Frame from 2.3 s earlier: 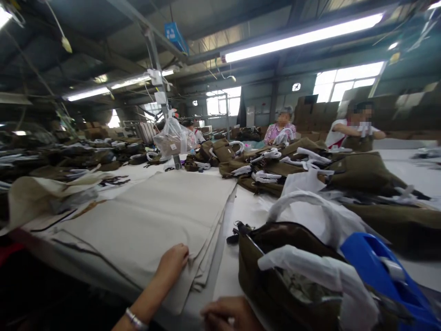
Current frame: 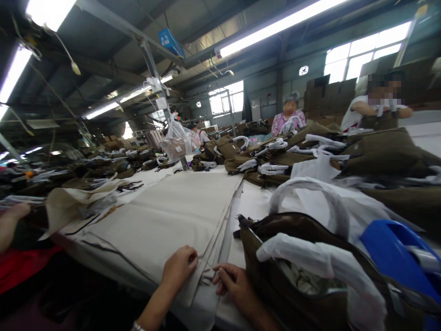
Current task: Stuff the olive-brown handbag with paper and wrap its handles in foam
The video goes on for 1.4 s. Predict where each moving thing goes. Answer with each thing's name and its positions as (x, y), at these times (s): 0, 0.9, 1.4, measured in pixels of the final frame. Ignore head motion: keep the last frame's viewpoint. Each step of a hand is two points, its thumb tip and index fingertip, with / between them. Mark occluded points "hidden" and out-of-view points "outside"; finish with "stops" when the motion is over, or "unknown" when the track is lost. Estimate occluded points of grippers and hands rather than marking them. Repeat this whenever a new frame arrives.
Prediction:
left hand: (193, 260)/(196, 261) (188, 273)/(191, 274) (188, 265)/(188, 268)

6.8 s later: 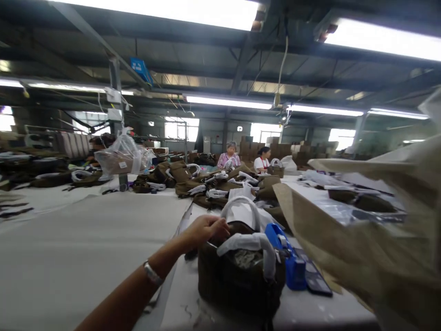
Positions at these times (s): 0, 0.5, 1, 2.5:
olive-brown handbag: (240, 271) (243, 261) (246, 252) (241, 267)

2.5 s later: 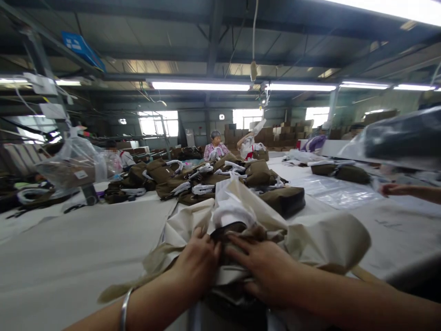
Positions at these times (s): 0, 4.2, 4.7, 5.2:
olive-brown handbag: (231, 285) (226, 262) (226, 262) (231, 264)
beige stuffing paper sheet: (245, 244) (255, 228) (252, 230) (231, 236)
coiled dark shoulder strap: hidden (231, 222) (227, 230) hidden

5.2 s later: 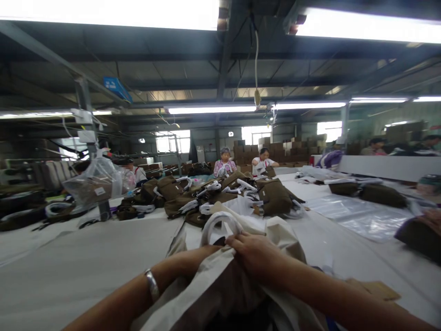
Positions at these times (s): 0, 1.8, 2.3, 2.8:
olive-brown handbag: (238, 308) (241, 315) outside outside
beige stuffing paper sheet: (238, 271) (215, 271) (210, 292) (229, 290)

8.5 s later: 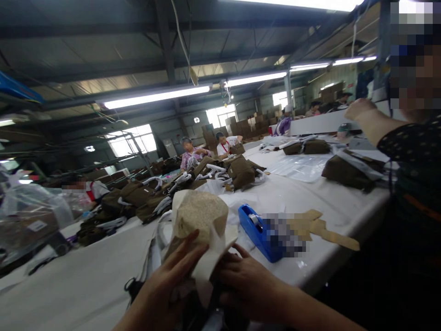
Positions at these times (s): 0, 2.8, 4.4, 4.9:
olive-brown handbag: (189, 299) (234, 239) (223, 228) (197, 261)
left hand: (186, 286)/(203, 248) (225, 267)/(217, 283) unknown
right hand: (220, 298)/(210, 285) (228, 253)/(225, 254) (225, 256)/(221, 243) (229, 250)/(227, 249)

